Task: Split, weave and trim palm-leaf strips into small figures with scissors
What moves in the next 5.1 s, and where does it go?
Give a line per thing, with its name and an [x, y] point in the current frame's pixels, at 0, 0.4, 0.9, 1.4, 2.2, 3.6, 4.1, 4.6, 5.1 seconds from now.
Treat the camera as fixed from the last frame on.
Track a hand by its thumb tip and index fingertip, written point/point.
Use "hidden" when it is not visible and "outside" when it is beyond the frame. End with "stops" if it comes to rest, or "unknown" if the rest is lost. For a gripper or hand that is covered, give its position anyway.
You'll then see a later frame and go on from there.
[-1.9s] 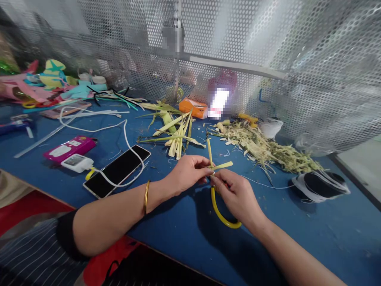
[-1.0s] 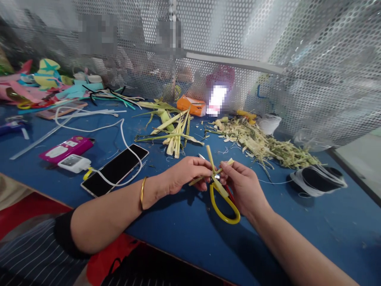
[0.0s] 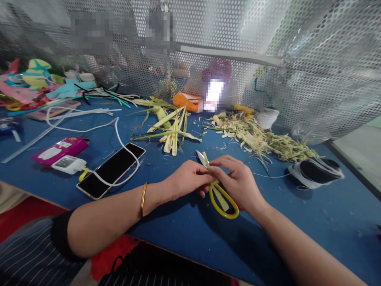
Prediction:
small woven palm-leaf figure: [211, 176] [213, 177] [208, 166] [208, 164] [207, 163] [210, 170] [210, 171] [210, 172] [210, 162]
left hand: [220, 178]/[215, 187] [221, 187]/[213, 197] [213, 162]/[213, 168] [212, 162]/[212, 165] [208, 169]/[209, 160] [215, 171]/[219, 169] [217, 173]/[220, 175] [217, 175]/[214, 180] [214, 158]/[215, 165]
right hand: [213, 166]/[210, 168] [213, 168]/[216, 177] [215, 166]/[220, 177] [217, 166]/[218, 174] [205, 186]/[199, 186] [217, 163]/[218, 171] [216, 165]/[217, 173] [217, 166]/[217, 173] [211, 168]/[209, 176]

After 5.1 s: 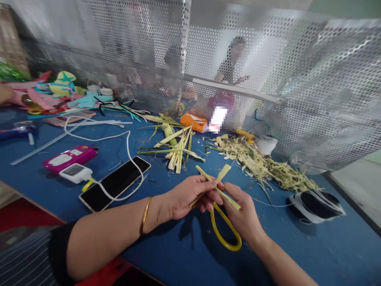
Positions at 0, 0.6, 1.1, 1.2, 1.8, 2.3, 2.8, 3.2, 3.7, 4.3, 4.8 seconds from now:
small woven palm-leaf figure: [215, 184] [211, 185] [211, 186] [214, 191] [217, 200] [217, 201] [214, 189] [214, 185] [214, 188] [213, 184] [210, 182]
left hand: [219, 181]/[219, 188] [217, 181]/[217, 189] [215, 178]/[219, 192] [219, 184]/[220, 197] [222, 203]/[218, 214] [222, 212]/[222, 219] [215, 188]/[216, 198] [220, 185]/[221, 190] [218, 191]/[222, 186] [215, 187]/[219, 182] [213, 184]/[214, 179]
right hand: [216, 190]/[213, 198] [210, 191]/[207, 211] [222, 181]/[216, 185] [221, 182]/[218, 189] [220, 185]/[218, 181] [219, 190]/[222, 200] [219, 197]/[215, 199] [219, 195]/[214, 197] [217, 199]/[209, 200] [216, 188]/[217, 195] [220, 194]/[211, 191]

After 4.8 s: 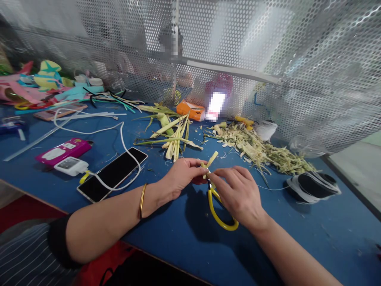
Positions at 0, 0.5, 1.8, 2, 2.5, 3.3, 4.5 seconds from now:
small woven palm-leaf figure: [207, 168] [212, 177] [211, 173] [212, 175] [211, 176] [213, 182] [213, 175]
left hand: [210, 171]/[210, 166] [212, 181]/[217, 183] [211, 177]/[209, 170] [212, 178]/[210, 172] [212, 180]/[209, 173] [212, 185]/[213, 179] [215, 181]/[216, 177]
right hand: [216, 179]/[208, 177] [217, 175]/[215, 182] [218, 170]/[216, 171] [216, 170]/[215, 175] [211, 176]/[216, 185] [215, 176]/[218, 180] [216, 174]/[220, 173]

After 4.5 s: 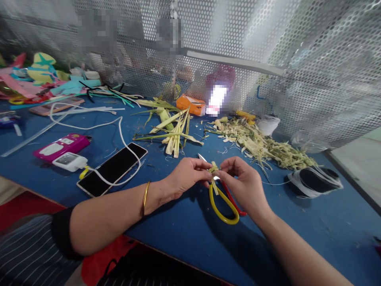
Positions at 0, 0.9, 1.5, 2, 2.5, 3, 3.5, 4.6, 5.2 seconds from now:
small woven palm-leaf figure: [214, 170] [220, 184] [214, 166] [209, 163] [204, 154] stops
left hand: [215, 176]/[217, 172] [220, 194]/[219, 197] [229, 173]/[219, 178] [219, 165]/[211, 173] [212, 153]/[209, 160] [213, 156]/[209, 159] [212, 158]/[208, 160] [208, 152]/[208, 153] [208, 150]/[206, 156]
right hand: [216, 169]/[220, 169] [217, 163]/[219, 170] [208, 148]/[211, 154] [209, 152]/[214, 161] [212, 158]/[208, 158] [208, 167]/[200, 163] [207, 166]/[204, 170] [208, 157]/[211, 166] [208, 153]/[212, 167]

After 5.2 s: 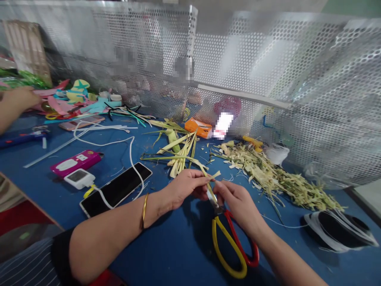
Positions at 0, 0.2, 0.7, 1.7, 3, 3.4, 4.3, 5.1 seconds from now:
small woven palm-leaf figure: [208, 180] [210, 185] [214, 190] [215, 194] [214, 195] [213, 180] [211, 178] [210, 179]
left hand: [214, 179]/[212, 185] [216, 178]/[211, 190] [220, 190]/[218, 197] [223, 192]/[217, 204] [220, 198]/[212, 208] [216, 183]/[217, 189] [215, 182]/[213, 173] [217, 180]/[216, 176]
right hand: [214, 183]/[218, 198] [217, 179]/[217, 187] [220, 179]/[224, 192] [222, 179]/[220, 184] [213, 185]/[217, 194] [228, 176]/[225, 178] [204, 189]/[202, 198] [213, 189]/[216, 199]

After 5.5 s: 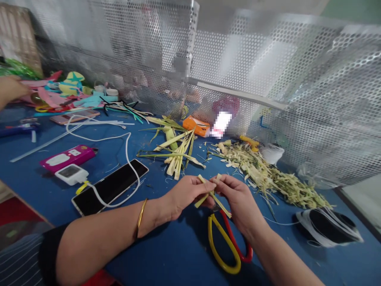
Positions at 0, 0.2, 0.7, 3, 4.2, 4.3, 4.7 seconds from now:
small woven palm-leaf figure: [211, 189] [211, 190] [214, 190] [208, 178] [212, 193] [213, 197] [211, 189]
left hand: [219, 184]/[216, 196] [220, 189]/[216, 199] [220, 188]/[214, 204] [213, 176]/[213, 182] [218, 193]/[211, 204] [218, 196]/[211, 207] [216, 183]/[214, 196]
right hand: [214, 178]/[214, 185] [214, 180]/[217, 189] [219, 175]/[219, 185] [224, 205]/[221, 192] [216, 182]/[214, 184] [213, 184]/[212, 187] [222, 173]/[219, 176]

